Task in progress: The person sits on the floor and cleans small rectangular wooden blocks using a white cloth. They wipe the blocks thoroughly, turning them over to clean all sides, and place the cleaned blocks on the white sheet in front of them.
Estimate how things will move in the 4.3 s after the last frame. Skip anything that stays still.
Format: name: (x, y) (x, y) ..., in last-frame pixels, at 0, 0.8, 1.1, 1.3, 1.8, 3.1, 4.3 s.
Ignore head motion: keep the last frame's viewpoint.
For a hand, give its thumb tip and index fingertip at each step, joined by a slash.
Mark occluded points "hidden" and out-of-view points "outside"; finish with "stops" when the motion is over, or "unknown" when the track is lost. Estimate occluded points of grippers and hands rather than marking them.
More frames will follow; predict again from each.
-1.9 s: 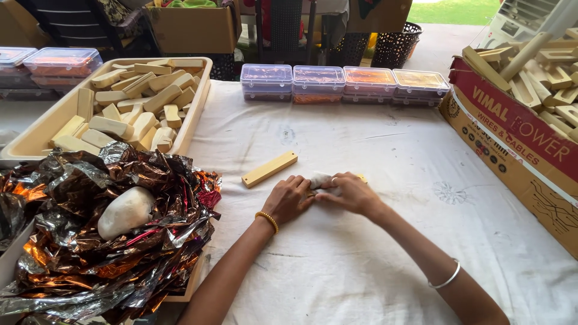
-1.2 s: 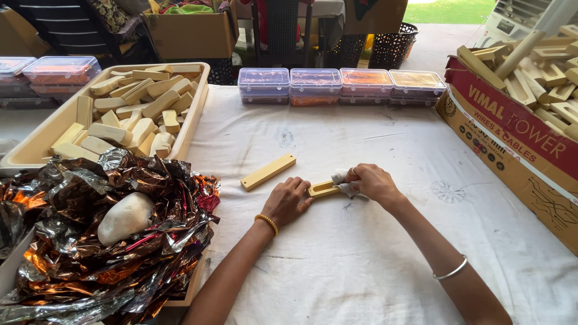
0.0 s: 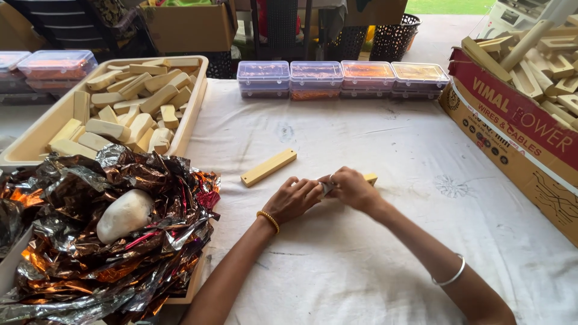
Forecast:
grooved wooden block: (359, 181) (336, 187) (339, 183) (316, 191) (330, 187) (332, 167) (316, 169)
small white cloth: (326, 188) (337, 182) (349, 174) (319, 185) (350, 188) (356, 144) (335, 143)
left hand: (320, 198)/(315, 189) (317, 194)/(322, 175) (317, 198)/(313, 176) (317, 200)/(310, 175) (314, 190)/(310, 173) (314, 184)/(313, 176) (306, 176)/(301, 176)
right hand: (327, 195)/(323, 187) (346, 181)/(336, 175) (360, 180)/(357, 172) (329, 186)/(325, 182) (353, 189)/(360, 184) (361, 144)/(354, 137) (325, 170)/(334, 141)

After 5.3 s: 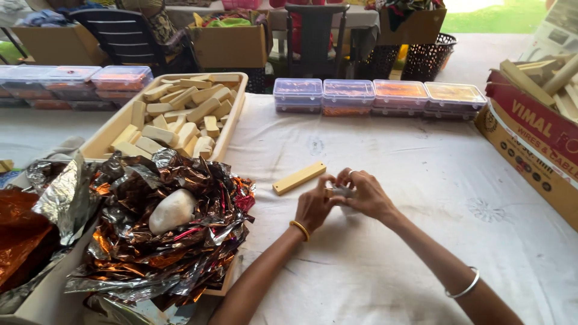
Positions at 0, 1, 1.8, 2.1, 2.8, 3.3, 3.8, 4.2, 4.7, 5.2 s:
grooved wooden block: (332, 191) (340, 158) (358, 176) (347, 161) (354, 159) (347, 156) (350, 155) (362, 166) (367, 185) (355, 174)
small white cloth: (344, 192) (341, 182) (356, 164) (342, 186) (344, 180) (341, 181) (343, 179) (383, 142) (383, 169) (377, 160)
left hand: (345, 199)/(331, 180) (352, 195)/(350, 187) (356, 200)/(348, 185) (353, 196)/(348, 187) (351, 195)/(345, 184) (348, 193)/(340, 179) (345, 191)/(335, 180) (349, 192)/(341, 174) (358, 203)/(355, 187) (343, 187)/(338, 171)
right hand: (335, 201)/(339, 184) (334, 183)/(346, 160) (356, 158)/(376, 128) (337, 184)/(344, 163) (344, 174)/(350, 160) (334, 181)/(343, 164) (335, 179)/(349, 160) (380, 136)/(401, 118) (369, 155)/(367, 157) (369, 141)/(373, 151)

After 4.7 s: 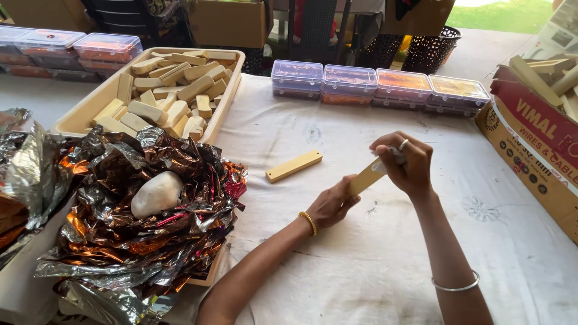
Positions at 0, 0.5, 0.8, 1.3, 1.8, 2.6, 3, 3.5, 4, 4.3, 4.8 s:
grooved wooden block: (368, 175) (357, 164) (363, 166) (354, 174) (362, 174) (373, 171) (343, 171) (353, 170) (363, 168) (351, 169) (364, 170)
small white cloth: (388, 160) (382, 151) (389, 151) (350, 167) (338, 175) (338, 173) (353, 173) (373, 170) (333, 164) (367, 164) (334, 164)
left hand: (358, 194)/(355, 177) (344, 177)/(340, 160) (346, 180)/(344, 165) (336, 182)/(330, 171) (335, 181)/(323, 167) (330, 177)/(329, 168) (333, 177)/(331, 167) (336, 177)/(334, 158) (322, 162)/(328, 179) (324, 163)/(333, 170) (323, 162)/(332, 175)
right hand: (375, 144)/(373, 146) (376, 129)/(379, 141) (386, 132)/(394, 144) (334, 164)/(349, 179) (338, 181)/(329, 169) (340, 175)/(334, 160) (362, 174)/(349, 164) (381, 178)/(377, 166) (332, 184)/(329, 159) (361, 174)/(373, 158) (339, 177)/(336, 157)

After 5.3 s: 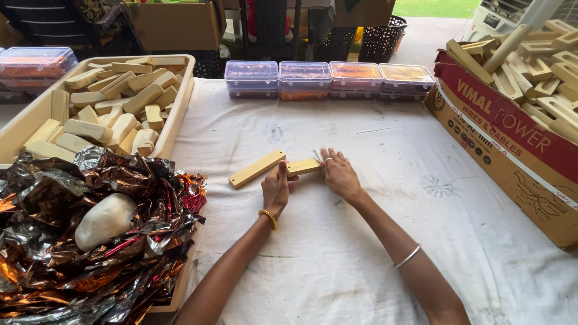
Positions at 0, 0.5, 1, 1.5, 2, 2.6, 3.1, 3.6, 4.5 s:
grooved wooden block: (307, 166) (284, 165) (309, 176) (321, 169) (320, 171) (314, 174) (309, 170) (327, 170) (311, 172)
small white cloth: (319, 157) (290, 158) (309, 150) (328, 150) (330, 155) (321, 149) (325, 154) (295, 173) (333, 174)
left hand: (283, 162)/(293, 166) (289, 167)/(277, 151) (321, 185)/(314, 175) (323, 185)/(309, 179) (325, 185)/(308, 185) (308, 183)/(292, 167) (305, 180)/(292, 169) (305, 181)/(295, 171) (305, 183)/(297, 171)
right hand: (321, 163)/(324, 149) (289, 169)/(285, 151) (297, 158)/(305, 141) (327, 135)/(337, 140) (323, 136)/(330, 139) (322, 156)/(331, 138) (326, 155)/(329, 149) (299, 184)/(299, 173) (328, 181)/(330, 168)

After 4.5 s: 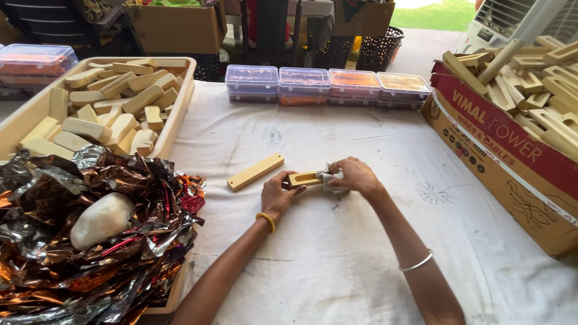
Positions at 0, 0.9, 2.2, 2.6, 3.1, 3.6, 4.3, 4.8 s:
grooved wooden block: (312, 178) (299, 180) (327, 178) (326, 180) (321, 182) (316, 186) (307, 162) (320, 163)
small white cloth: (332, 181) (312, 182) (305, 183) (338, 172) (324, 173) (320, 174) (321, 131) (335, 127)
left hand: (305, 189)/(297, 176) (306, 189)/(299, 175) (306, 195)/(299, 184) (311, 194)/(308, 179) (310, 196)/(306, 182) (313, 199)/(302, 185) (304, 175)/(292, 170) (310, 183)/(302, 179)
right hand: (328, 187)/(329, 175) (313, 197)/(308, 183) (313, 187)/(303, 176) (348, 174)/(345, 171) (334, 176)/(331, 174) (334, 179)/(332, 173) (337, 151)/(331, 130) (349, 130)/(344, 132)

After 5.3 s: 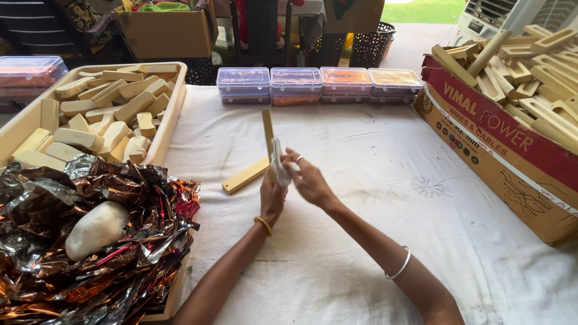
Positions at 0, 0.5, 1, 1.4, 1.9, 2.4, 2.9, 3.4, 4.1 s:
grooved wooden block: (270, 144) (321, 171) (310, 157) (324, 168) (318, 153) (328, 160) (319, 156) (313, 149) (324, 161)
small white cloth: (281, 166) (337, 145) (311, 169) (350, 141) (310, 174) (337, 159) (319, 179) (305, 183) (319, 172)
left hand: (281, 170)/(287, 171) (322, 200)/(308, 196) (314, 197)/(304, 190) (320, 195)/(309, 194) (306, 186)/(300, 182) (313, 185)/(320, 193) (313, 187)/(312, 197) (296, 180)/(303, 197) (306, 185)/(307, 207)
right hand: (288, 162)/(282, 157) (335, 128)/(333, 118) (290, 154)/(295, 159) (337, 126)/(335, 134) (292, 157)/(299, 162) (358, 129)/(341, 116) (324, 145)/(333, 148) (307, 156)/(307, 149) (315, 140)/(315, 141)

